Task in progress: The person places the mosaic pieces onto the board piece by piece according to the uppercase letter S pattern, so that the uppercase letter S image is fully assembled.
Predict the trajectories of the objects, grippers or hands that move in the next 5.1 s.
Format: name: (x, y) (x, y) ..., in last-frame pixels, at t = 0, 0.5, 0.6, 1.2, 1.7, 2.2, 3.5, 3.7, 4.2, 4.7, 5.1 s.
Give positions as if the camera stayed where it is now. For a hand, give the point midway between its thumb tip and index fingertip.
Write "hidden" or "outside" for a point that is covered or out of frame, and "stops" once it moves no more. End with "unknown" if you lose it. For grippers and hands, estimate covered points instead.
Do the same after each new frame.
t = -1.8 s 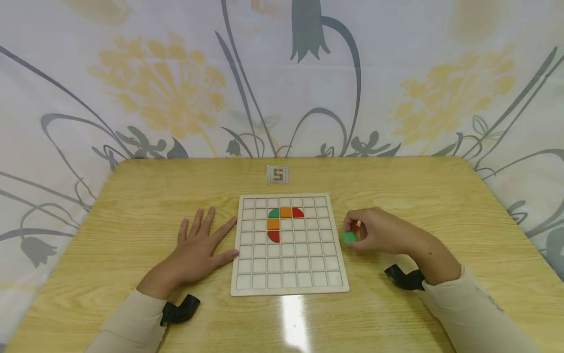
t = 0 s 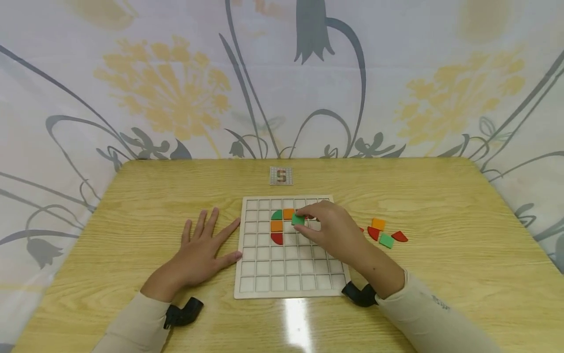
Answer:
green square mosaic tile: (298, 221) (295, 235) (294, 238) (293, 242) (293, 242) (291, 240) stops
right hand: (297, 224) (293, 238) (292, 241) (291, 244) (293, 242) (292, 239) (293, 239) (293, 240) (293, 239) (292, 239) (295, 235)

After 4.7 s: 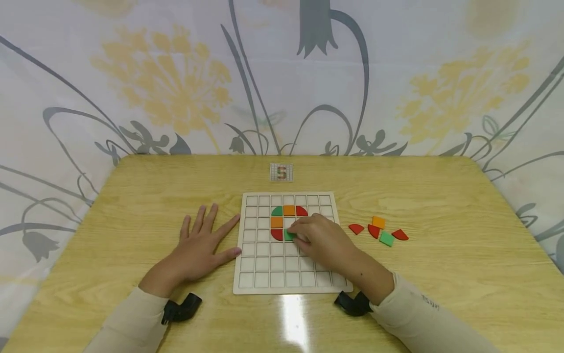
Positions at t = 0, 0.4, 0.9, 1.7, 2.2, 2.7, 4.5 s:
red quarter-circle mosaic tile: (356, 228) (356, 228) (356, 228) (356, 228) (356, 227) (357, 228) (350, 218)
right hand: (292, 237) (295, 232) (322, 219) (358, 221) (356, 230) (355, 231) (350, 221)

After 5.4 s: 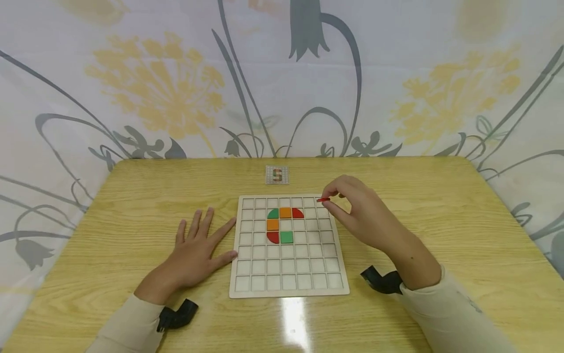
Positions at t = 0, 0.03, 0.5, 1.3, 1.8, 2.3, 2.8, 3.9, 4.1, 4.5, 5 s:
red quarter-circle mosaic tile: (323, 199) (322, 198) (311, 191) (301, 221) (301, 232) (300, 237) stops
right hand: (325, 204) (325, 202) (313, 196) (301, 219) (302, 230) (300, 233) (299, 235) stops

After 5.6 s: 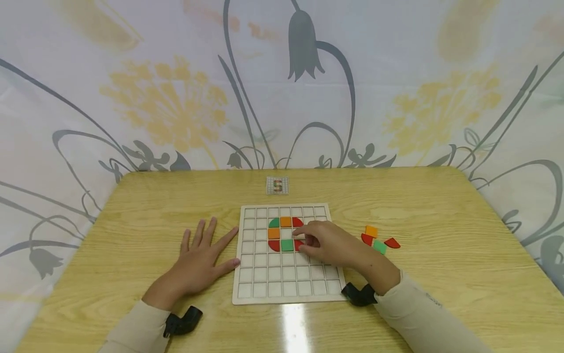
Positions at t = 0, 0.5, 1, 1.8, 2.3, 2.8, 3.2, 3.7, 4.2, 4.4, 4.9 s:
orange square mosaic tile: (371, 231) (371, 231) (371, 231) (370, 231) (371, 230) (370, 230) (371, 231) (370, 228) (365, 224) (361, 222) (336, 221)
right hand: (298, 241) (324, 231) (352, 226) (370, 229) (368, 231) (367, 232) (367, 232) (367, 230) (361, 225) (357, 224) (334, 223)

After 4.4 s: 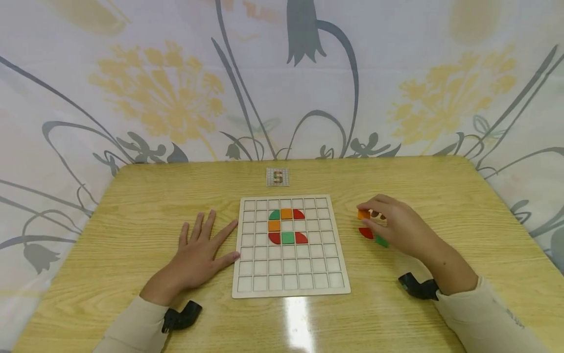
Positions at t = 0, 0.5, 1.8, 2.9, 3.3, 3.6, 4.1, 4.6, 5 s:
orange square mosaic tile: (364, 215) (338, 214) (301, 242) (302, 252) stops
right hand: (360, 217) (336, 216) (299, 245) (303, 254) stops

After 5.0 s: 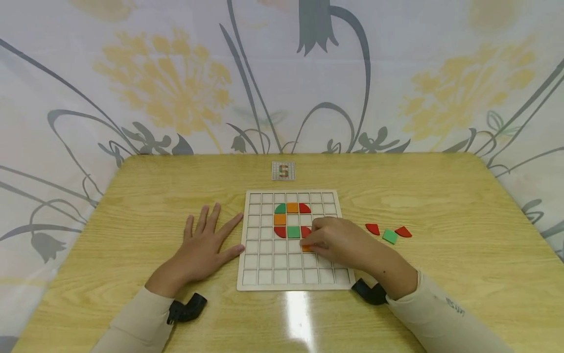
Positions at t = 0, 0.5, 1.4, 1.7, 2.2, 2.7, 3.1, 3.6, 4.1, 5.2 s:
red quarter-circle mosaic tile: (373, 228) (373, 229) (373, 229) (372, 228) (372, 226) (371, 224) (368, 222) (360, 221) (352, 225) (320, 235)
right hand: (307, 249) (332, 231) (378, 226) (377, 231) (371, 228) (372, 228) (370, 226) (362, 224) (353, 229) (321, 238)

